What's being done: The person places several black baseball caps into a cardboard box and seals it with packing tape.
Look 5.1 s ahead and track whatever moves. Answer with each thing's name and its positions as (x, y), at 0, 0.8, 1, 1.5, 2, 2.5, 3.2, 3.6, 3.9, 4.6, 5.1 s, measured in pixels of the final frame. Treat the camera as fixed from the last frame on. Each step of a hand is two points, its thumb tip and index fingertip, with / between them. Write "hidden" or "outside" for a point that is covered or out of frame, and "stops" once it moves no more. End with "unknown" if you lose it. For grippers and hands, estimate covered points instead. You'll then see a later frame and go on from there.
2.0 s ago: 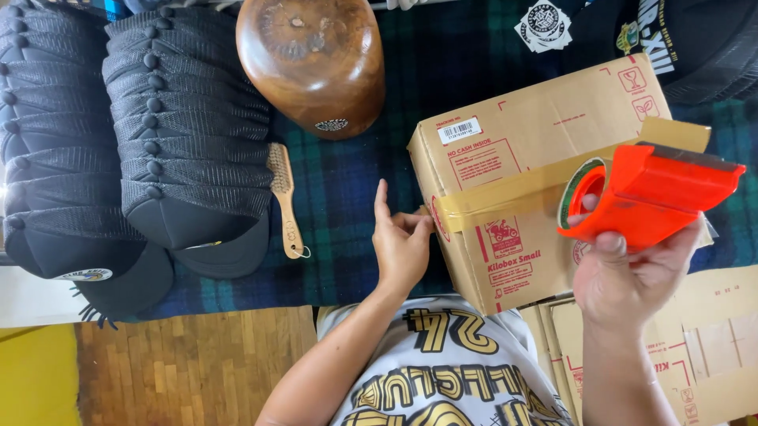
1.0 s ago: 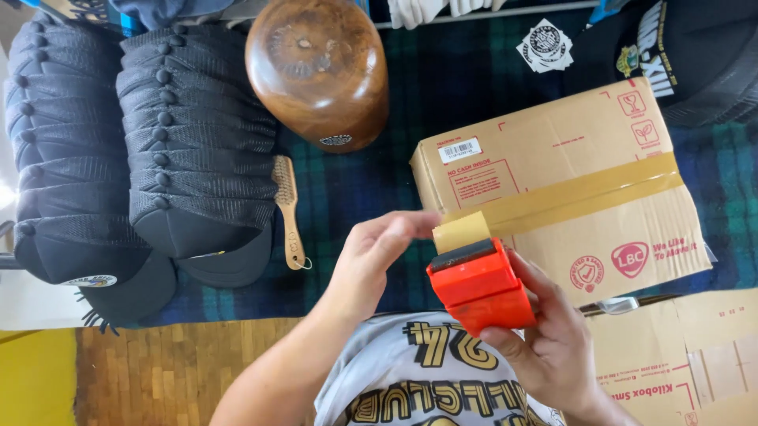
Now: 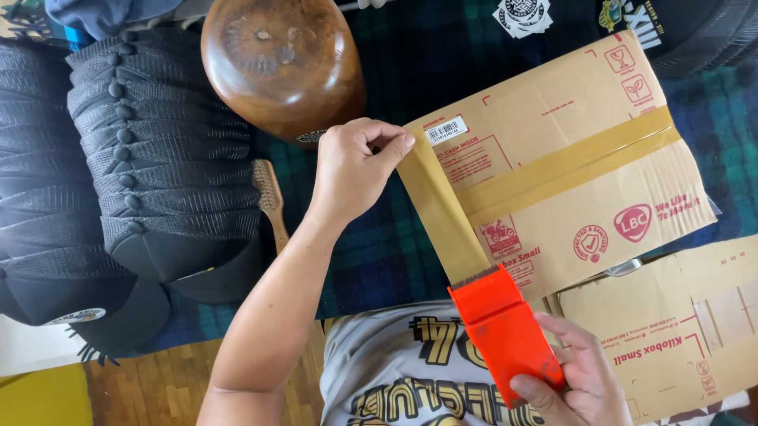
red packing tape dispenser: (506, 335) (494, 326) (492, 322) (512, 367) (516, 376) (511, 375) (518, 383) (631, 380) (700, 338) (628, 124) (601, 128)
left hand: (409, 136)/(412, 137) (427, 133)/(419, 110) (435, 137)/(424, 112) (434, 140)/(414, 139) (442, 150)/(422, 148) (513, 310)/(538, 274) (522, 329)/(541, 273) (526, 326)/(546, 273) (510, 322)/(524, 272) (417, 184)/(375, 163) (414, 208)/(393, 168)
right hand: (516, 382)/(537, 315) (503, 358)/(513, 301) (510, 363)/(516, 299) (523, 411)/(531, 349) outside/(535, 374) (522, 425)/(534, 378) (520, 415)/(526, 373) (628, 422)/(650, 411) (656, 379)/(672, 372) (567, 175)/(582, 172) (541, 184)/(564, 177)

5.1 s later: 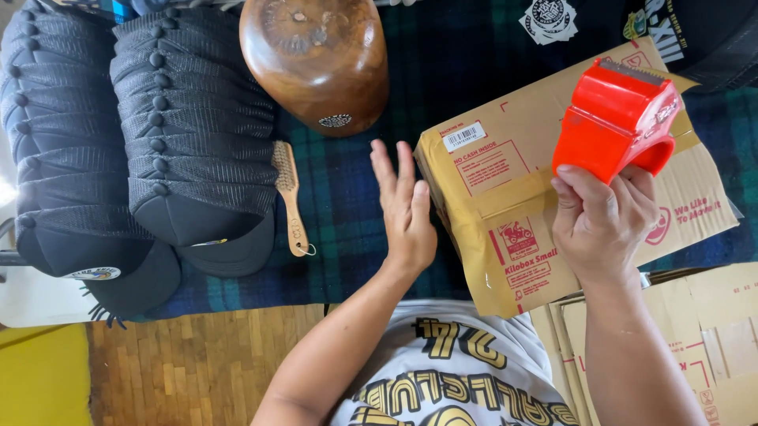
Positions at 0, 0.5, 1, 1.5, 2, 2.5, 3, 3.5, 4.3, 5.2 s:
brown cardboard box with red print: (574, 178) (574, 178) (577, 179) (568, 172) (520, 184) (465, 220) stops
red packing tape dispenser: (616, 122) (627, 117) (643, 117) outside (746, 166) (692, 217) (619, 244) (658, 282) (627, 397) (647, 392)
left hand: (425, 189)/(409, 149) (485, 296)/(470, 233) (493, 319)/(511, 336) (478, 280)/(464, 256) (412, 297)/(408, 279) (468, 250)/(455, 206) (721, 177)/(678, 189) (683, 59)/(665, 74) (620, 77)/(608, 80) (611, 100)/(608, 91)
right hand: (552, 176)/(576, 168) (555, 176)/(580, 163) (576, 173)/(592, 166) (757, 156)/outside (714, 190)/(736, 189) (646, 269)/outside (603, 294)/(670, 237) (659, 335)/(716, 261) (684, 377)/(628, 396) outside/(672, 363)

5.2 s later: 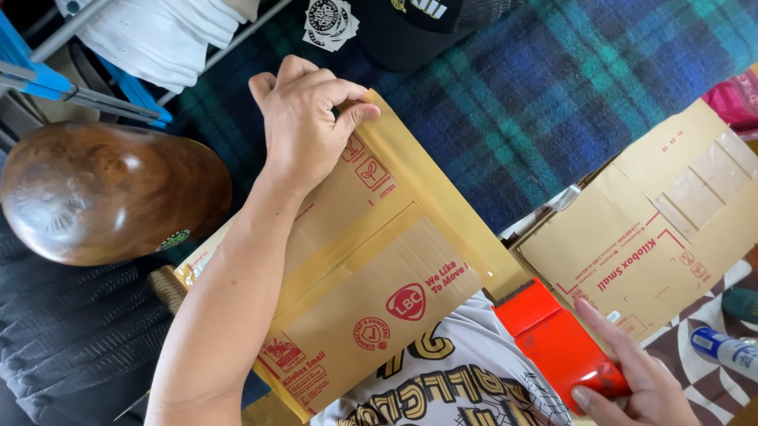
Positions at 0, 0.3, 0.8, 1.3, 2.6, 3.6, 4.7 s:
red packing tape dispenser: (559, 346) (545, 338) (535, 312) (577, 157) (576, 148) stops
left hand: (378, 106)/(370, 99) (375, 106)/(351, 65) (372, 105)/(357, 96) (337, 80)/(344, 83) (422, 234)/(426, 189) (371, 119)/(363, 127) (210, 287)/(160, 227)
right hand: (574, 384)/(578, 299) (560, 366)/(560, 296) (532, 339)/(540, 282) (546, 189)/(570, 154) (480, 232)/(476, 194) (504, 275)/(456, 224) (404, 235)/(408, 171)

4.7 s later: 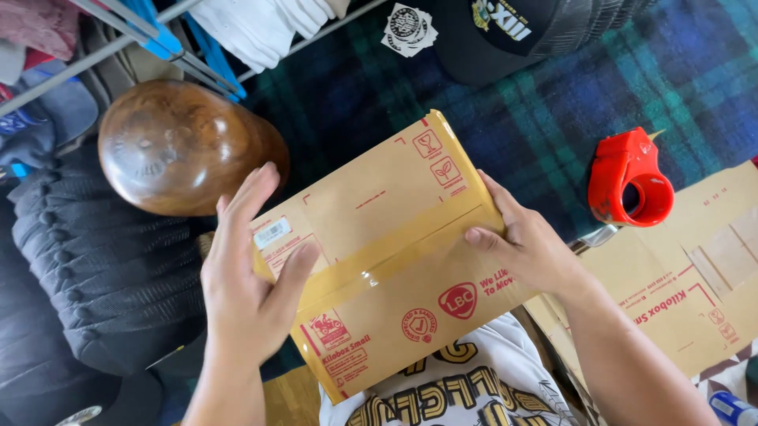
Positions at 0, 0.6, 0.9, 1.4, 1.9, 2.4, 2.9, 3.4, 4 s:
brown cardboard box with red print: (388, 251) (394, 252) (393, 260) (393, 254) (390, 257) (388, 268) (386, 272) (385, 269) (421, 295)
left hand: (310, 242)/(271, 179) (311, 313)/(256, 281) (311, 323)/(264, 276) (307, 314)/(266, 274) (313, 333)/(290, 283) (303, 323)/(213, 283) (264, 312)/(220, 273) (312, 351)/(288, 302) (320, 362)/(294, 298)
right hand: (470, 232)/(475, 175) (462, 238)/(467, 181) (472, 233)/(466, 179) (472, 226)/(474, 176) (476, 232)/(471, 181) (461, 233)/(465, 150) (489, 233)/(489, 141) (489, 240)/(469, 193) (563, 306)/(531, 223)

